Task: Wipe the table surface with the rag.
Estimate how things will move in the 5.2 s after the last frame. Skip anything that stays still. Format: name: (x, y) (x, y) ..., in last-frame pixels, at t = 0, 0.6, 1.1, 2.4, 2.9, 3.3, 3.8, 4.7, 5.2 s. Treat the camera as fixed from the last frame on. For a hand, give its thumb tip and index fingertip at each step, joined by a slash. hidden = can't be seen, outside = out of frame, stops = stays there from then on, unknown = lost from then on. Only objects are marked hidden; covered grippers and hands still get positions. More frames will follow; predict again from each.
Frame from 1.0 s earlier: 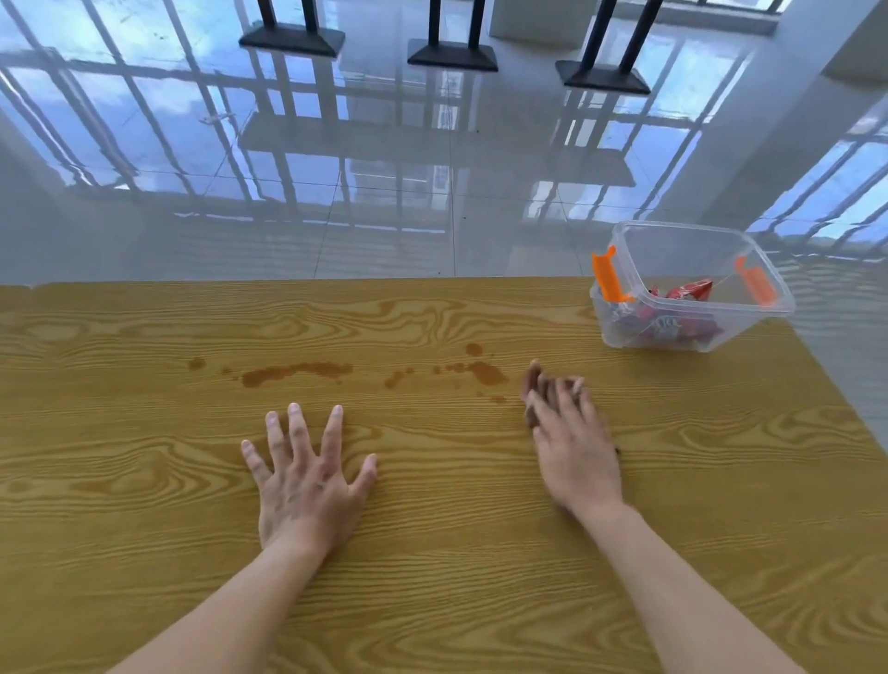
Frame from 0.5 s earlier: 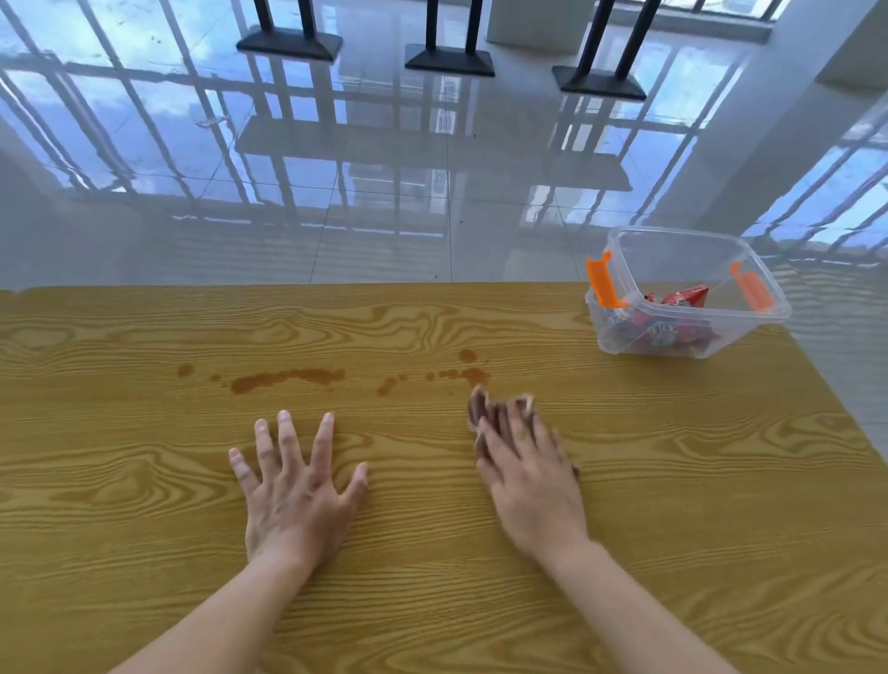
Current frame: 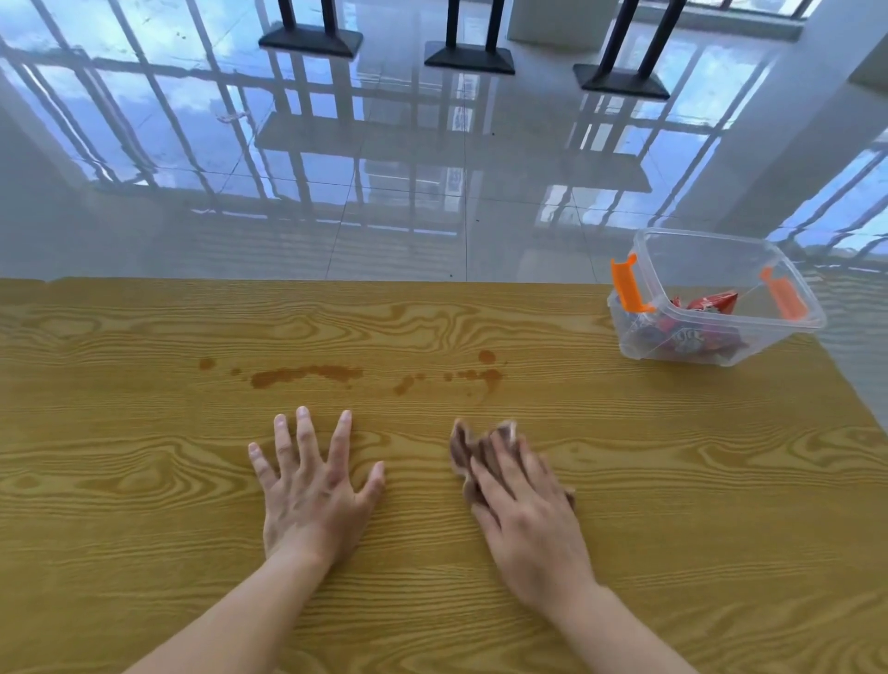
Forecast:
brown rag: (495, 457) (529, 396) (546, 370) (523, 365) (505, 343) (506, 351) (487, 351) (421, 351) (369, 358)
left hand: (381, 462)/(342, 408) (382, 464)/(343, 411) (381, 464)/(344, 413) (379, 463)/(343, 416) (379, 462)/(343, 413) (378, 461)/(342, 411) (315, 481)/(295, 424) (274, 491)/(238, 433) (259, 488)/(240, 442)
right hand: (477, 502)/(477, 452) (523, 421)/(519, 389) (526, 379)/(540, 350) (497, 385)/(507, 352) (473, 355)/(491, 326) (477, 364)/(493, 331) (450, 358)/(472, 330) (374, 365)/(405, 329) (325, 386)/(352, 339)

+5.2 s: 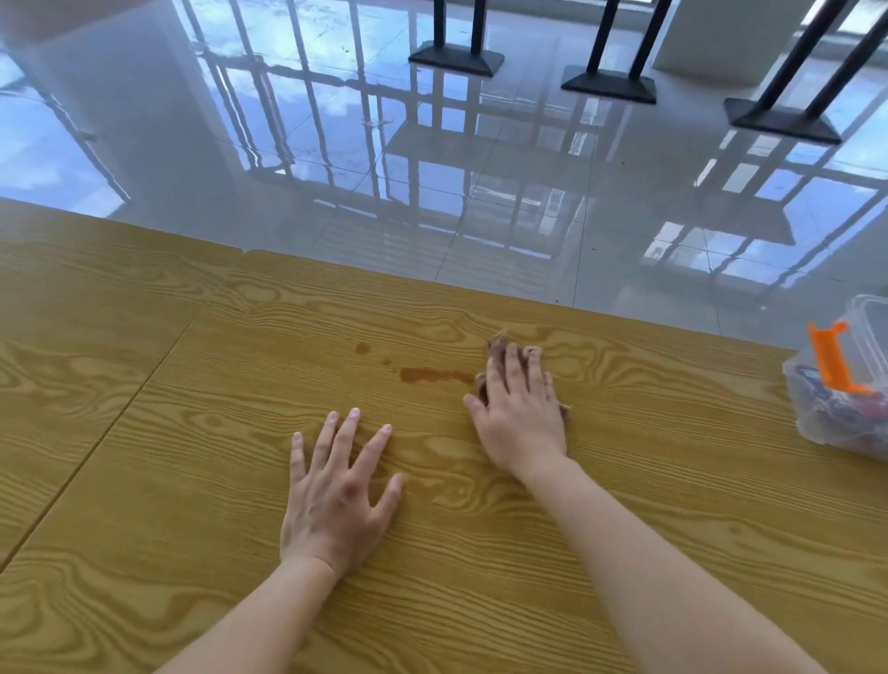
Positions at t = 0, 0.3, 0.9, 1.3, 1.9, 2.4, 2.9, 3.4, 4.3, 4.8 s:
brown rag: (516, 375) (534, 357) (460, 359) (485, 353) (401, 408) (385, 392) (362, 380) (417, 331) (289, 293) (250, 365)
left hand: (400, 479)/(385, 429) (388, 470)/(366, 425) (387, 471)/(365, 424) (374, 466)/(363, 423) (304, 434)/(284, 386) (303, 434)/(283, 385) (294, 432)/(282, 391) (280, 434)/(275, 406) (261, 428)/(258, 405) (255, 386)/(248, 339)
right hand: (471, 394)/(500, 353) (495, 366)/(520, 337) (423, 379)/(440, 340) (462, 363)/(468, 330) (383, 442)/(379, 394) (369, 427)/(363, 383) (360, 409)/(347, 373) (403, 353)/(400, 325) (266, 307)/(267, 284) (275, 405)/(286, 351)

